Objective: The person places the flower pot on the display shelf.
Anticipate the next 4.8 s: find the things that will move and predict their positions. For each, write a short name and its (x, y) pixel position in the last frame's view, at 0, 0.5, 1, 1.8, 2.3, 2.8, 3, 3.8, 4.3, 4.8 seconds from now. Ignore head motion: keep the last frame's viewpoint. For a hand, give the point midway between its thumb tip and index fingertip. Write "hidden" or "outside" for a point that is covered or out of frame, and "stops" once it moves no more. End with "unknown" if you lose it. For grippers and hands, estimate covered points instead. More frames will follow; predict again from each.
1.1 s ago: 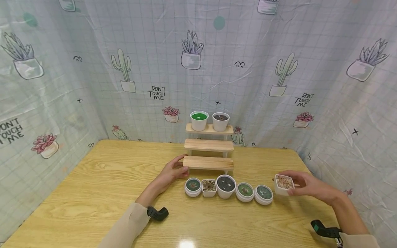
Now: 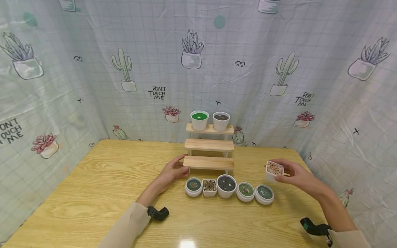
square white pot with pink pebbles: (274, 172) (264, 163) (255, 159) (244, 151) (238, 149) (233, 147) (230, 146) (220, 141) (213, 140) (206, 139)
right hand: (271, 169) (261, 161) (252, 157) (241, 149) (236, 148) (231, 147) (228, 146) (217, 141) (211, 139) (203, 139)

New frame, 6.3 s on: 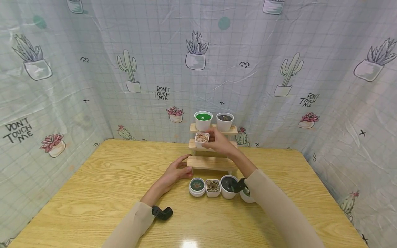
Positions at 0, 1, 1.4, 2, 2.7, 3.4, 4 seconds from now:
right hand: (202, 139) (203, 138) (206, 139) (226, 141) (257, 163) (264, 184) (266, 193)

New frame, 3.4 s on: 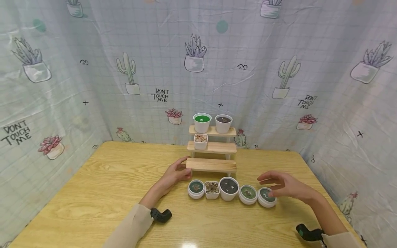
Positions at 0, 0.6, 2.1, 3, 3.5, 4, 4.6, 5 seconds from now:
round white pot with teal filling: (267, 197) (267, 196) (267, 197) (269, 194) (270, 192) (270, 189) (270, 185) (268, 181)
right hand: (263, 186) (265, 194) (266, 197) (268, 194) (268, 192) (268, 190) (270, 184) (267, 180)

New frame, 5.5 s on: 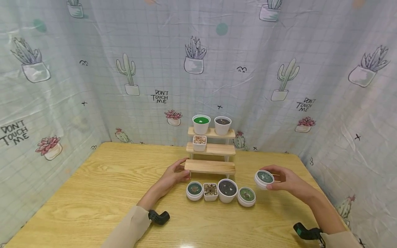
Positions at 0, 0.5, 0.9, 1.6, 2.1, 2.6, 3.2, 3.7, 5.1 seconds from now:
round white pot with teal filling: (265, 179) (257, 169) (253, 164) (245, 154) (238, 148) (232, 145) (224, 144) (218, 144) (213, 144)
right hand: (263, 177) (255, 169) (251, 163) (243, 154) (237, 148) (230, 144) (222, 143) (217, 144) (212, 143)

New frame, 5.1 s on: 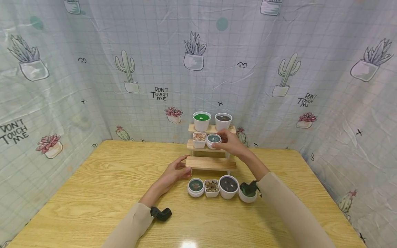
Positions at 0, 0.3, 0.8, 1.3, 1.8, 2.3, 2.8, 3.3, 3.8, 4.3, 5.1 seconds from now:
right hand: (213, 140) (213, 140) (213, 140) (214, 140) (224, 143) (238, 156) (245, 178) (245, 185) (244, 189) (245, 191) (245, 192)

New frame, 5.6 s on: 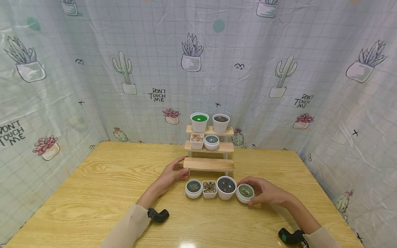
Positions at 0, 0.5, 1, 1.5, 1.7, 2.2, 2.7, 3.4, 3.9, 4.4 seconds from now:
round white pot with olive-green filling: (246, 193) (246, 192) (246, 192) (247, 191) (247, 191) (247, 189) (248, 186) (248, 182) (248, 175) (245, 171)
right hand: (242, 194) (243, 194) (243, 193) (243, 192) (244, 191) (243, 189) (244, 186) (244, 182) (244, 176) (242, 171)

